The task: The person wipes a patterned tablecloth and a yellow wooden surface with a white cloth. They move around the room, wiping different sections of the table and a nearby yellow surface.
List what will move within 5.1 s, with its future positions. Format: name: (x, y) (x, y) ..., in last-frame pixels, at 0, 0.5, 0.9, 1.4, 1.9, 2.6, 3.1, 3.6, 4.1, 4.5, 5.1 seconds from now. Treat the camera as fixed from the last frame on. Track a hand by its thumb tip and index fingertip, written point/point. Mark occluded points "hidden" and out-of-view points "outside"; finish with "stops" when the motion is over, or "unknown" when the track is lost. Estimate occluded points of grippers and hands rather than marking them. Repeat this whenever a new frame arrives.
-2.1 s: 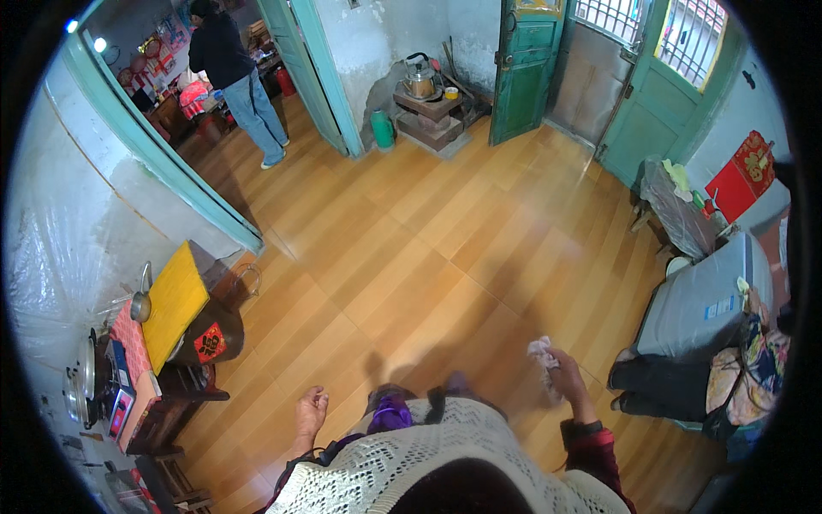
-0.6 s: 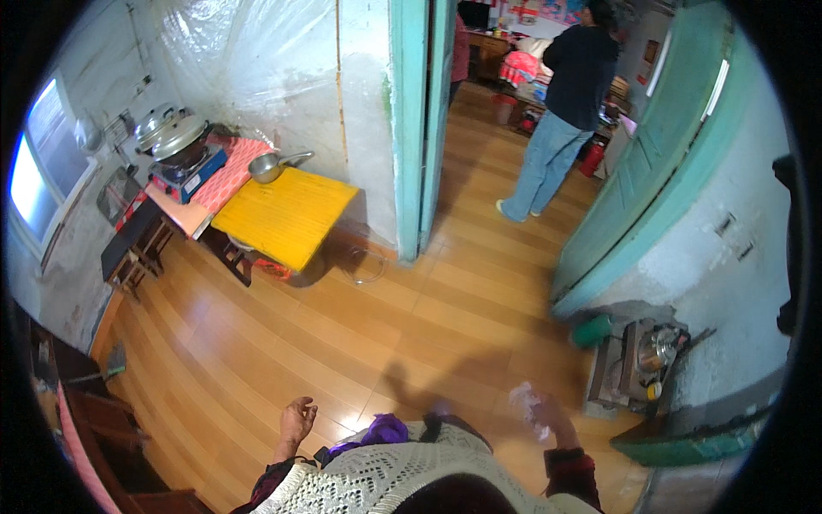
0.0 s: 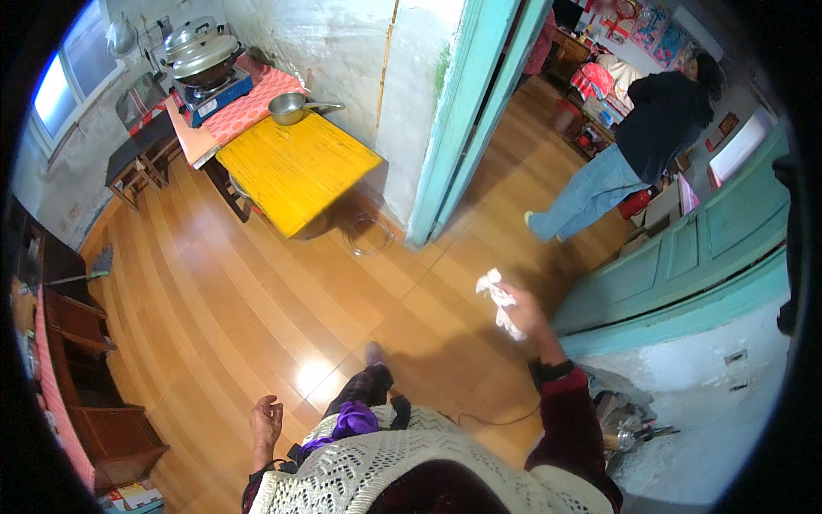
white cloth: (498, 301) (503, 92) (493, 3) (462, 124) (471, 80) (465, 110) (453, 144) (467, 109) outside outside outside
left hand: (279, 405)/(274, 398) (279, 370)/(273, 366) (294, 383)/(290, 382) (319, 387)/(313, 388) (324, 385)/(317, 386) (324, 391)/(318, 393) (326, 400)/(320, 402) (320, 386)/(316, 388) (320, 376)/(317, 376) stops
right hand: (505, 306)/(497, 288) (522, 105)/(508, 80) (506, 16)/(492, 0) (466, 133)/(458, 125) (474, 93)/(466, 83) (467, 122)/(461, 115) (455, 155)/(449, 149) (469, 120)/(464, 115) outside outside outside

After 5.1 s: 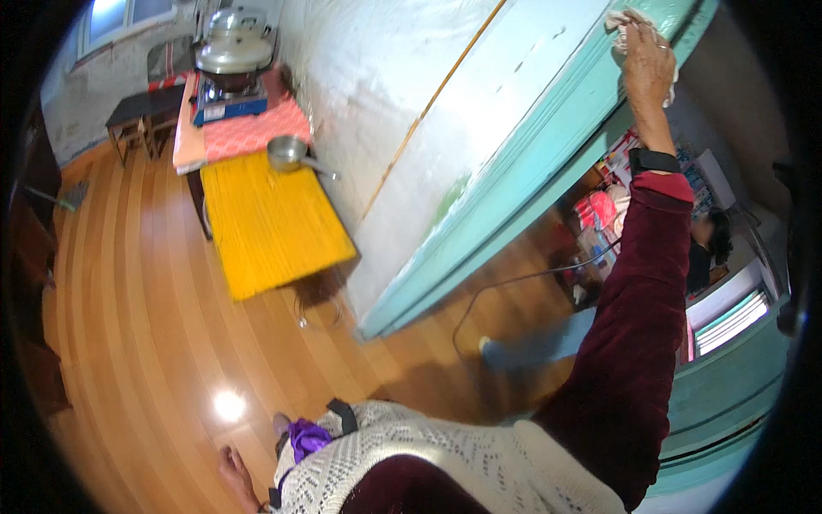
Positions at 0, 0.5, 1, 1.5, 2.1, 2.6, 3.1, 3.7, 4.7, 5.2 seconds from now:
white cloth: (629, 32) (472, 224) (470, 220) (386, 327) (316, 310) (281, 274) (272, 279) (305, 271) (300, 274) (244, 230)
left hand: (234, 451)/(232, 449) (237, 461)/(232, 459) (234, 470)/(228, 468) (205, 475)/(201, 472) (183, 460)/(180, 459) (173, 445)/(171, 446) (120, 395)/(119, 394) (93, 374)/(93, 374) (88, 281)/(88, 278) (90, 267)/(92, 264)
right hand: (632, 43)/(630, 25) (474, 233)/(466, 220) (467, 232)/(461, 220) (390, 323)/(382, 322) (309, 301)/(304, 303) (273, 268)/(267, 270) (270, 271)/(265, 269) (309, 261)/(306, 261) (295, 273)/(304, 268) (244, 234)/(249, 225)

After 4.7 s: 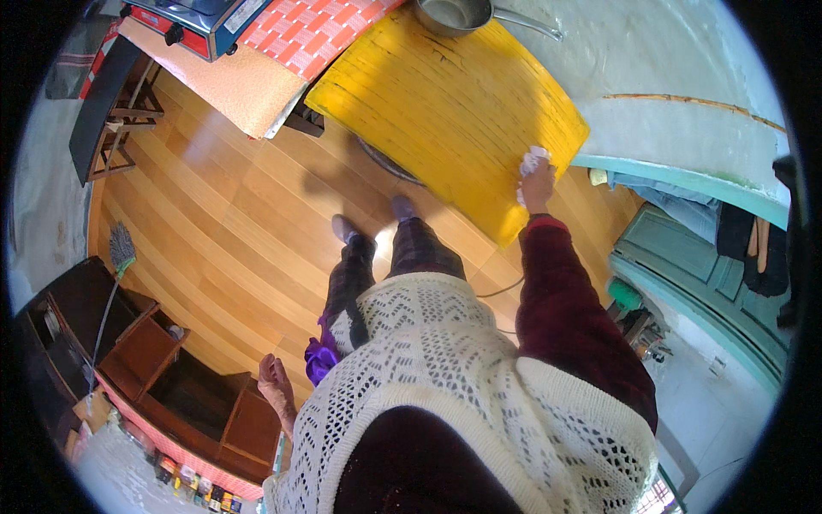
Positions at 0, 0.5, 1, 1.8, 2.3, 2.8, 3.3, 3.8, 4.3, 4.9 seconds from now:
white cloth: (532, 167) (439, 139) (488, 47) (529, 65) (569, 119) (513, 117) (531, 215) (527, 213) (445, 146) (476, 56)
left hand: (276, 360)/(271, 355) (256, 340)/(251, 334) (262, 327)/(257, 320) (265, 312)/(260, 306) (247, 287)/(242, 281) (224, 270)/(221, 263) (206, 264)/(204, 257) (207, 261)/(204, 255) (220, 280)/(216, 274) (236, 308)/(230, 303)
right hand: (526, 168)/(532, 157) (444, 145)/(443, 128) (492, 55)/(492, 45) (526, 69)/(528, 64) (569, 131)/(573, 121) (500, 126)/(503, 118) (519, 229)/(527, 218) (528, 213)/(539, 203) (454, 153)/(451, 139) (467, 65)/(467, 56)

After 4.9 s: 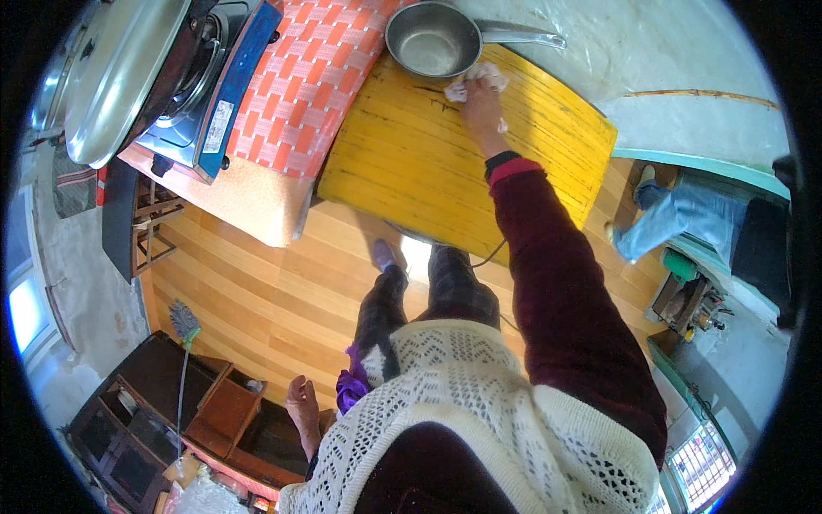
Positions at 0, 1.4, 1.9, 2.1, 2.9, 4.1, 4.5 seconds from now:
white cloth: (477, 82) (571, 279) (569, 286) (583, 284) (738, 244) (739, 173) hidden
left hand: (309, 383)/(302, 379) (278, 361)/(274, 354) (294, 341)/(291, 335) (329, 341)/(324, 333) (392, 324)/(388, 319) (479, 372)/(470, 367) (482, 371)/(472, 366)
right hand: (470, 95)/(467, 84) (566, 281)/(575, 275) (572, 287)/(580, 277) (586, 285)/(593, 273) (749, 245)/(747, 236) (729, 170)/(736, 164) unknown

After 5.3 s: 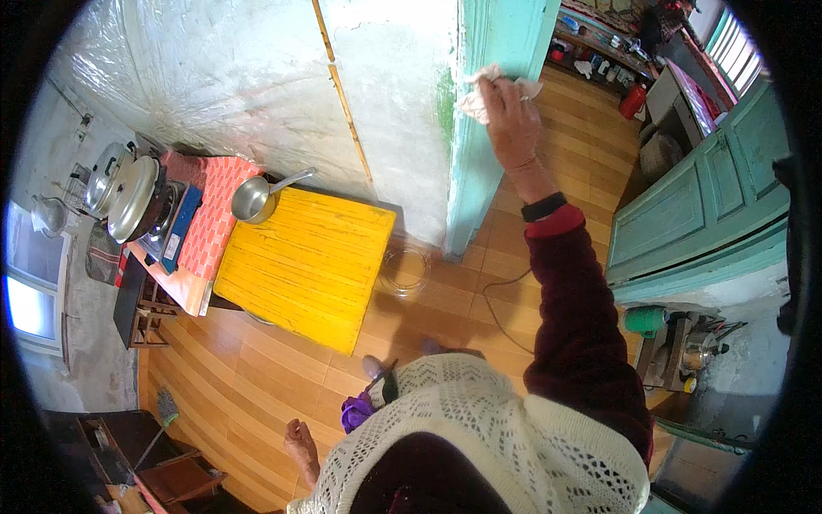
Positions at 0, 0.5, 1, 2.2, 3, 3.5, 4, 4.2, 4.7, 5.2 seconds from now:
white cloth: (488, 93) (490, 92) (492, 177) (427, 226) (489, 79) (488, 159) (486, 170) (489, 169) (490, 162) (502, 119)
left hand: (297, 424)/(295, 421) (308, 421)/(306, 419) (304, 405)/(305, 402) (327, 356)/(323, 352) (347, 430)/(341, 426) (350, 447)/(349, 445) (352, 462)/(355, 463) (356, 466)/(361, 468) (365, 465)/(370, 467) (363, 447)/(367, 449)
right hand: (493, 101)/(488, 82) (498, 103)/(491, 87) (475, 182)/(475, 178) (439, 222)/(439, 222) (493, 88)/(480, 76) (487, 168)/(481, 165) (481, 182)/(481, 182) (481, 180)/(479, 178) (480, 179)/(480, 179) (498, 129)/(497, 127)

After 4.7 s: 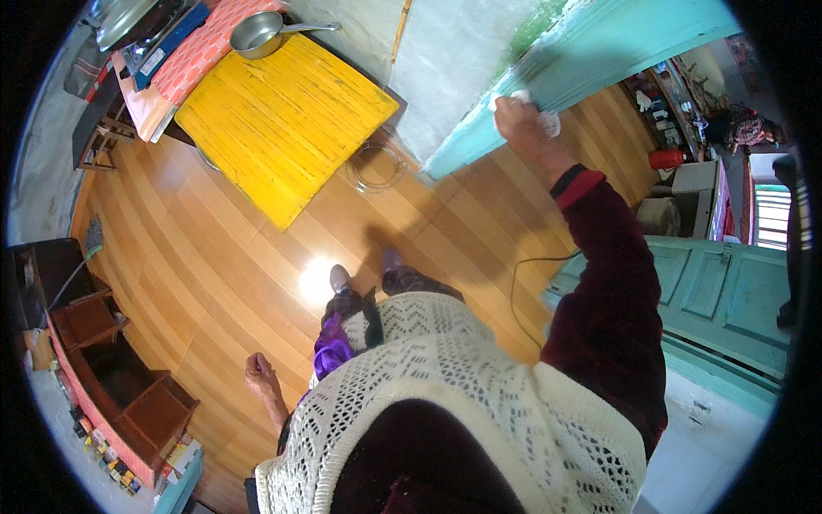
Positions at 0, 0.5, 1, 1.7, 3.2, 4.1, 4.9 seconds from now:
white cloth: (525, 111) (573, 81) hidden (618, 24) (448, 139) (403, 130) (432, 243)
left hand: (259, 354)/(263, 357) (263, 333)/(267, 336) (265, 321)/(268, 324) (268, 315)/(264, 311) (256, 353)/(261, 353) (268, 340)/(271, 341) (256, 335)/(258, 334)
right hand: (506, 120)/(506, 119) (563, 87)/(563, 85) unknown

